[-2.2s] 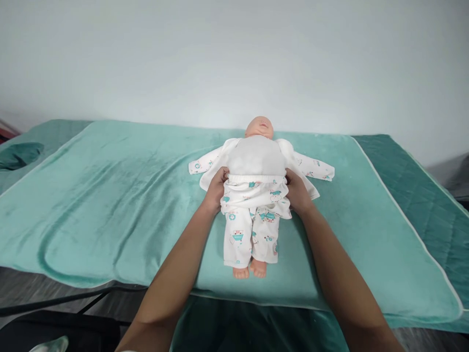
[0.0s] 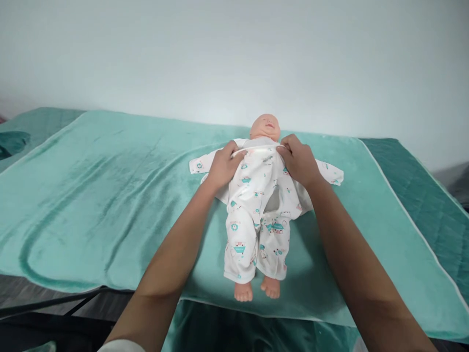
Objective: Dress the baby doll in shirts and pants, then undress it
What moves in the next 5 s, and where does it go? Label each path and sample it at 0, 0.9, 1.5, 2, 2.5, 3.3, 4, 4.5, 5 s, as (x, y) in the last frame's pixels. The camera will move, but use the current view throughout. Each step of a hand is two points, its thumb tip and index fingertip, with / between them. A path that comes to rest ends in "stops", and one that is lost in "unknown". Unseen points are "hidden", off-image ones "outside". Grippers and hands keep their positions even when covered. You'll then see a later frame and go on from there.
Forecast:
left hand: (246, 154)/(238, 160) (228, 154)/(224, 160) (236, 155)/(235, 161) (238, 158)/(238, 165) (243, 156)/(242, 162) (238, 158)/(238, 166) (241, 159)/(240, 167) (243, 158)/(239, 168) (237, 159)/(241, 161)
right hand: (276, 150)/(279, 153) (290, 150)/(293, 150) (280, 162)/(282, 157) (287, 171)/(287, 177) (283, 172)/(277, 165) (284, 169)/(279, 167) (282, 169)/(278, 165) (281, 172)/(277, 166) (278, 170)/(273, 168)

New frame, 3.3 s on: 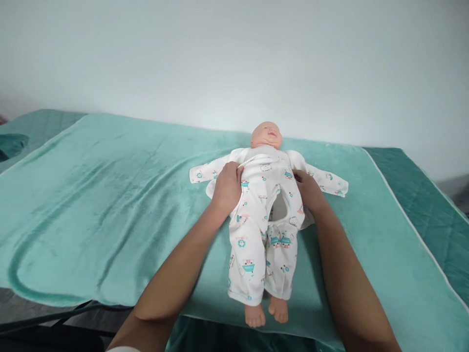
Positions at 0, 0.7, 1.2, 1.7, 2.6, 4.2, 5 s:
left hand: (241, 167)/(241, 176) (244, 168)/(242, 176) (247, 168)/(242, 177) (240, 169)/(244, 169) (248, 188)/(249, 174) (256, 175)/(254, 173) (251, 169)/(250, 166)

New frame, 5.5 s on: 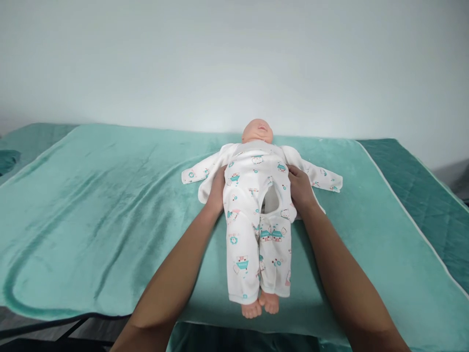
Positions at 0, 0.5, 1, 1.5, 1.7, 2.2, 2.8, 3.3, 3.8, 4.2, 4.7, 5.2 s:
left hand: (236, 177)/(234, 166) (227, 171)/(224, 165) (258, 155)/(254, 152) (248, 153)/(238, 156) (239, 149)/(231, 152) (243, 149)/(237, 155) (236, 152)/(237, 153) (231, 178)/(235, 166) (228, 279)/(233, 270) (237, 289)/(248, 285) (224, 300)/(229, 300) (230, 296)/(231, 295)
right hand: (282, 170)/(277, 167) (287, 167)/(285, 165) (276, 159)/(273, 157) (260, 157)/(266, 161) (265, 150)/(260, 158) (269, 152)/(263, 151) (269, 150)/(270, 153) (281, 174)/(276, 163) (283, 296)/(286, 280) (275, 289)/(274, 279) (286, 320)/(284, 324) (264, 336)/(262, 314)

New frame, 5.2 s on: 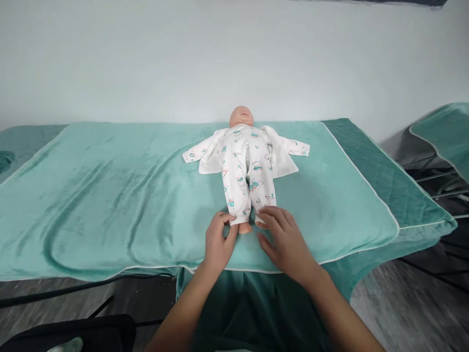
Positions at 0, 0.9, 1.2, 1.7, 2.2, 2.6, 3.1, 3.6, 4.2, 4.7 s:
left hand: (234, 223)/(235, 220) (218, 226)/(219, 228) (219, 188)/(223, 179) (237, 174)/(239, 162) (237, 172)/(237, 166) (233, 169)/(233, 165) (222, 188)/(223, 195) (217, 176)/(221, 179) (223, 180)/(213, 190) (203, 174)/(201, 171)
right hand: (259, 233)/(256, 218) (261, 228)/(256, 221) (263, 236)/(261, 235) (271, 172)/(265, 168) (256, 176)/(252, 173) (253, 186)/(250, 180) (258, 183)/(255, 184) (268, 178)/(268, 183) (266, 176)/(277, 186) (286, 166)/(289, 164)

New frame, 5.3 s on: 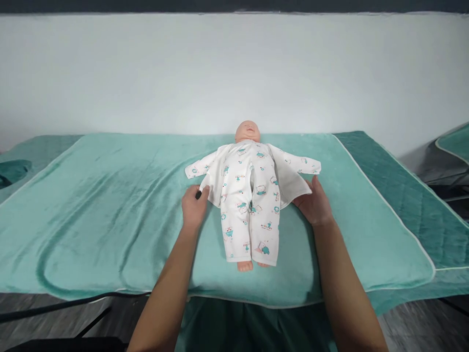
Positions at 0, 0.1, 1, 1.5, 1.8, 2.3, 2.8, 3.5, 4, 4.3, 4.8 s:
left hand: (207, 187)/(205, 195) (207, 188)/(206, 193) (216, 177)/(226, 177) (226, 150)/(228, 146) (241, 141)/(240, 145) (241, 143)/(239, 146) (246, 133)/(244, 135) (251, 139)/(250, 136) (249, 144)/(248, 138) (247, 146)/(247, 137) (245, 147)/(249, 140)
right hand: (313, 174)/(297, 185) (312, 174)/(301, 190) (266, 142)/(266, 152) (255, 143)/(259, 148) (259, 145)/(257, 149) (255, 139)/(252, 144) (253, 137)/(250, 139) (249, 143)/(249, 144) (247, 148)/(248, 143) (249, 149)/(247, 141) (255, 145)/(252, 144)

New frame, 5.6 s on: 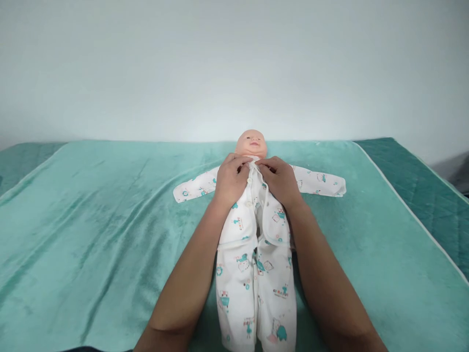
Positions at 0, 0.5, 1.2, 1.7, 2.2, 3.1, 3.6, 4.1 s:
left hand: (247, 166)/(256, 163) (253, 184)/(250, 185) (259, 182)/(257, 185) (260, 184)/(252, 186) (257, 187)/(252, 182) (252, 212)/(247, 215) (257, 210)/(254, 211) (256, 210)/(254, 212)
right hand: (262, 167)/(254, 168) (258, 190)/(265, 191) (262, 186)/(262, 185) (255, 193)/(257, 183) (255, 199)/(254, 182) (264, 216)/(285, 228) (257, 212)/(266, 226) (257, 210)/(265, 227)

